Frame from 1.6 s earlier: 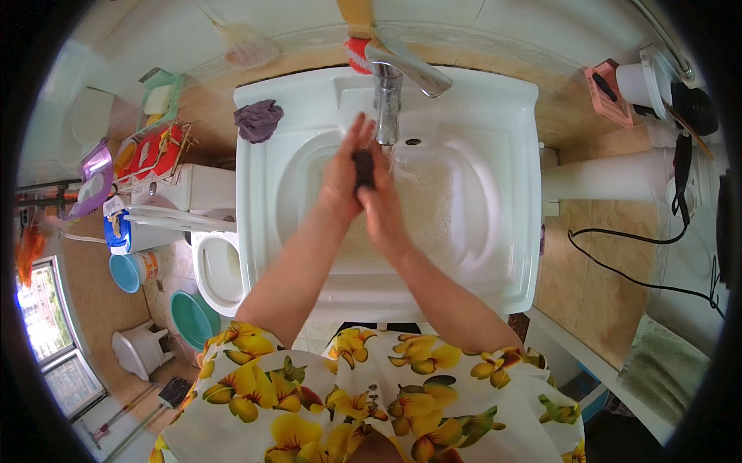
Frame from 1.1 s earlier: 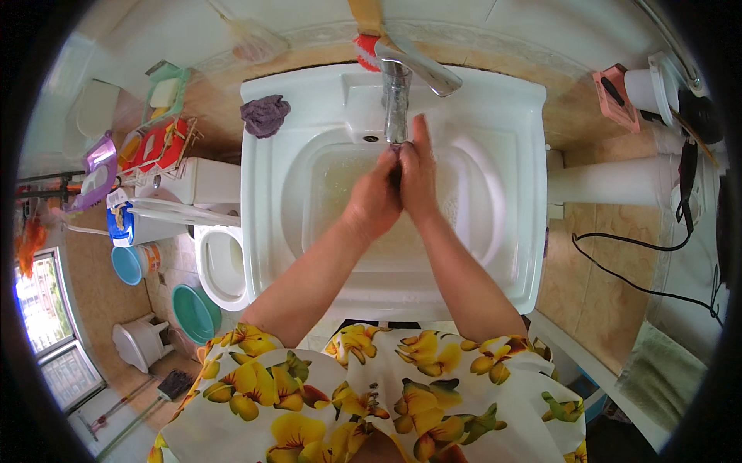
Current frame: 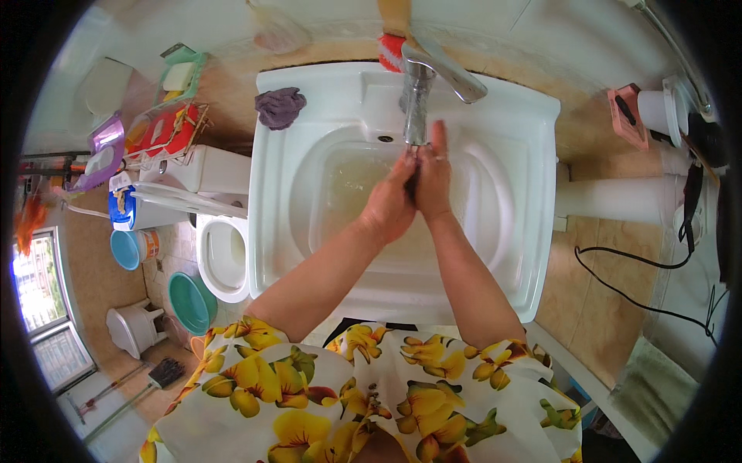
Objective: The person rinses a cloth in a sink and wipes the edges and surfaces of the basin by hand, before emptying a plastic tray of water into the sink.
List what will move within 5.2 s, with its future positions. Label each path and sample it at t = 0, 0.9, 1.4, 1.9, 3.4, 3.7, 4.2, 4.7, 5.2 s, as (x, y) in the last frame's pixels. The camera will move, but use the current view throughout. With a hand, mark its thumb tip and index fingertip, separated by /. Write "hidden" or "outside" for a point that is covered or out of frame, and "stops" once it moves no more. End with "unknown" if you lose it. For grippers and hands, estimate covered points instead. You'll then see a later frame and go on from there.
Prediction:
purple cloth: (412, 183) (417, 167) (364, 190) (395, 209) (389, 220) (369, 222) (324, 231) (298, 243) (304, 245)
chrome faucet lever: (450, 73) (455, 86) (430, 78) stops
left hand: (405, 151)/(424, 146) (406, 139)/(426, 138) (355, 158)/(376, 147) (389, 179)/(412, 166) (384, 182)/(384, 205) (364, 187)/(368, 211) (322, 194)/(327, 215) (292, 208)/(302, 222) (298, 211)/(308, 223)
right hand: (412, 154)/(418, 131) (427, 88)/(440, 47) (361, 201)/(368, 162) (405, 168)/(419, 138) (400, 226)/(405, 211) (406, 208)/(406, 191) (415, 2)/outside outside outside

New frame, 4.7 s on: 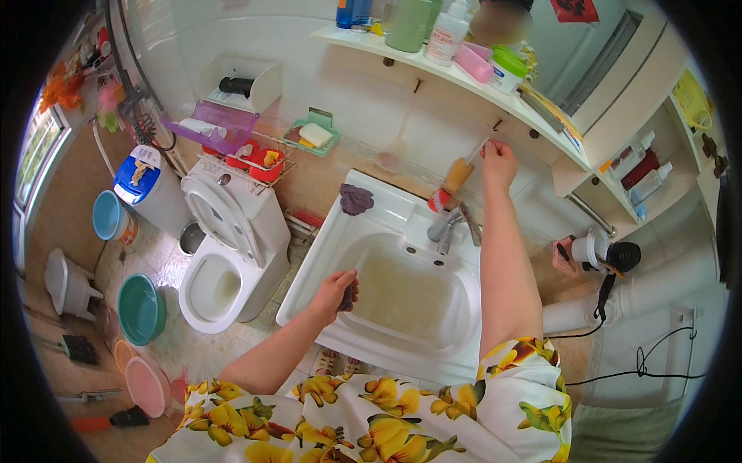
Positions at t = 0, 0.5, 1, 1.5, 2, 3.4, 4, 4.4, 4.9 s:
wooden-handled brush with red bristles: (452, 183) (453, 183) (460, 177) (460, 178) (465, 173) (468, 187) (469, 177) (468, 184) (467, 186)
left hand: (355, 271)/(355, 284) (357, 275)/(357, 287) (343, 275)/(345, 287) (345, 276)/(346, 287) (355, 284)/(353, 293) (358, 299)/(349, 305) (359, 305)/(349, 310) stops
right hand: (488, 141)/(487, 141) (503, 133)/(501, 135) (514, 111)/(515, 109) (491, 119)/(488, 111) (506, 118)/(503, 111) (504, 138)/(500, 140) (509, 107)/(507, 115) (496, 129)/(497, 129) (494, 122)/(493, 126)

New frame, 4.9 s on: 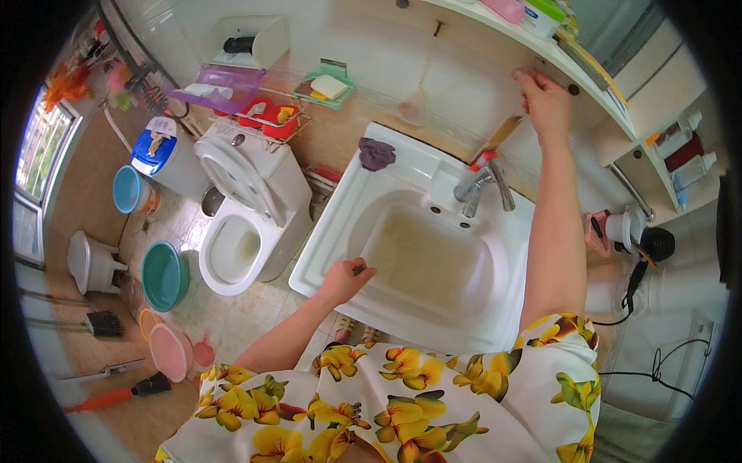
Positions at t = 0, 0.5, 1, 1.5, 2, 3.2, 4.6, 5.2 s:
purple cloth: (358, 270) (353, 268) (343, 269) (339, 274) (337, 274) (314, 274) (177, 347) (147, 353)
wooden-handled brush with red bristles: (495, 142) (453, 147) (426, 129) (433, 128) (433, 115) (371, 170) (160, 248) (120, 239)
white mesh soap pouch on a string: (414, 108) (414, 108) (414, 108) (414, 108) (410, 109) (355, 168) (147, 258) (112, 244)
left hand: (372, 271)/(361, 275) (370, 267)/(361, 275) (360, 266)/(353, 276) (353, 271)/(347, 278) (353, 270)/(345, 278) (330, 266)/(328, 278) (162, 324)/(170, 331) (135, 336)/(141, 341)
right hand: (526, 72)/(524, 77) (478, 51)/(470, 49) (444, 45)/(441, 46) (455, 49)/(457, 54) (448, 15)/(447, 20) (372, 72)/(371, 78) (128, 172)/(125, 171) (97, 185)/(95, 185)

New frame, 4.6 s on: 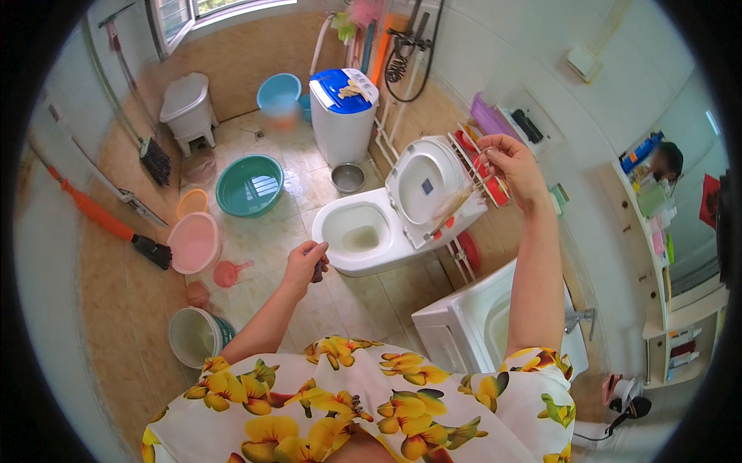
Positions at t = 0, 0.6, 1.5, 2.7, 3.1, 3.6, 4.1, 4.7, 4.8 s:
purple cloth: (318, 272) (249, 242) (224, 139) (311, 67) (325, 70) (333, 73) (336, 69) (415, 38) (418, 39)
wooden-handled brush with red bristles: (450, 213) (374, 152) (378, 64) (420, 31) (423, 38) (421, 41) (417, 42) (424, 39) (425, 38)
white mesh soap pouch on a string: (441, 210) (360, 146) (352, 46) (397, 17) (402, 24) (401, 30) (402, 32) hidden hidden
left hand: (325, 244)/(324, 255) (251, 218)/(251, 227) (230, 124)/(228, 131) (320, 60)/(317, 64) (337, 63)/(334, 67) (344, 67)/(340, 71) (347, 63)/(343, 67) (420, 34)/(427, 36) (422, 37)/(429, 39)
right hand: (489, 152)/(481, 146) (401, 97)/(393, 93) (408, 18)/(405, 15) (434, 4)/(431, 4) (438, 10)/(435, 11) (435, 17)/(433, 20) (432, 18)/(429, 21) stops

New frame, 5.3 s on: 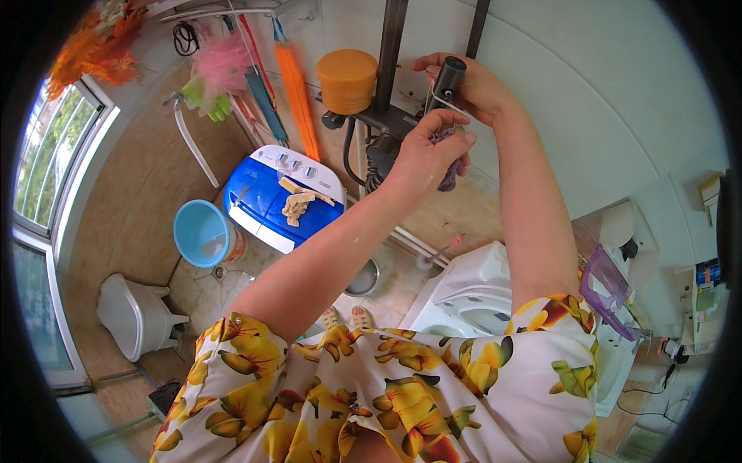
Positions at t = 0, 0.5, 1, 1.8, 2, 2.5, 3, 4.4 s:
purple cloth: (448, 160) (417, 159) (384, 213) (385, 235) (383, 251) (460, 339) (526, 419) (609, 377)
wooden-handled brush with red bristles: (436, 158) (429, 182) (429, 163) hidden hidden hidden hidden hidden
left hand: (471, 136)/(467, 124) (429, 139)/(424, 141) (401, 186)/(400, 191) (378, 201)/(402, 200) (388, 225)/(407, 226) (466, 333)/(469, 329) (540, 415)/(532, 410) (615, 372)/(611, 368)
right hand: (427, 69)/(414, 66) (430, 91)/(420, 94) (435, 108)/(422, 97) (413, 239)/(418, 211) (393, 257)/(399, 234) (475, 343)/(477, 331) (530, 424)/(533, 415) (607, 383)/(613, 373)

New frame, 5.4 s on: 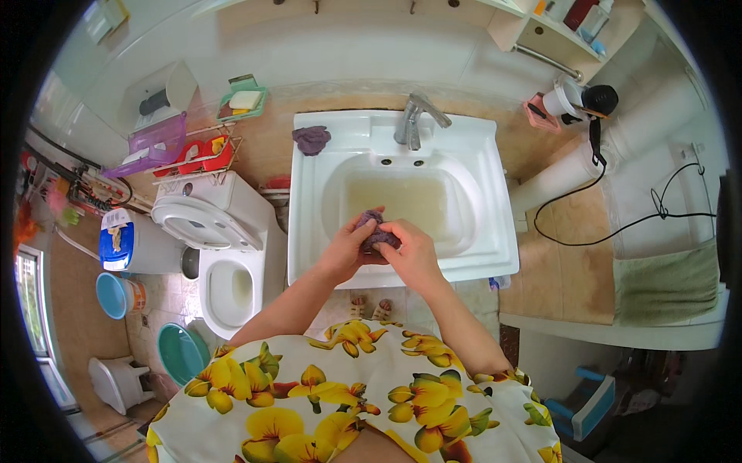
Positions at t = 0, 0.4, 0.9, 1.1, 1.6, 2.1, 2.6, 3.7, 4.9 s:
purple cloth: (376, 233) (368, 233) (316, 235) (298, 241) (289, 244) (260, 243) (269, 239) (370, 237) (484, 214)
purple cloth: (311, 140) (311, 140) (311, 140) (311, 140) (303, 186) (309, 205) (391, 271) (469, 265) (490, 248)
left hand: (372, 219)/(382, 212) (360, 214)/(376, 211) (327, 234)/(327, 226) (310, 234)/(306, 231) (297, 236)/(294, 233) (262, 233)/(260, 231) (272, 229)/(269, 228) (376, 228)/(379, 222) (490, 204)/(484, 195)
right hand: (383, 242)/(384, 230) (387, 224)/(383, 217) (360, 217)/(358, 208) (340, 179)/(336, 158) (313, 189)/(301, 178) (318, 209)/(309, 204) (399, 273)/(391, 268) (474, 276)/(471, 268) (497, 259)/(500, 242)

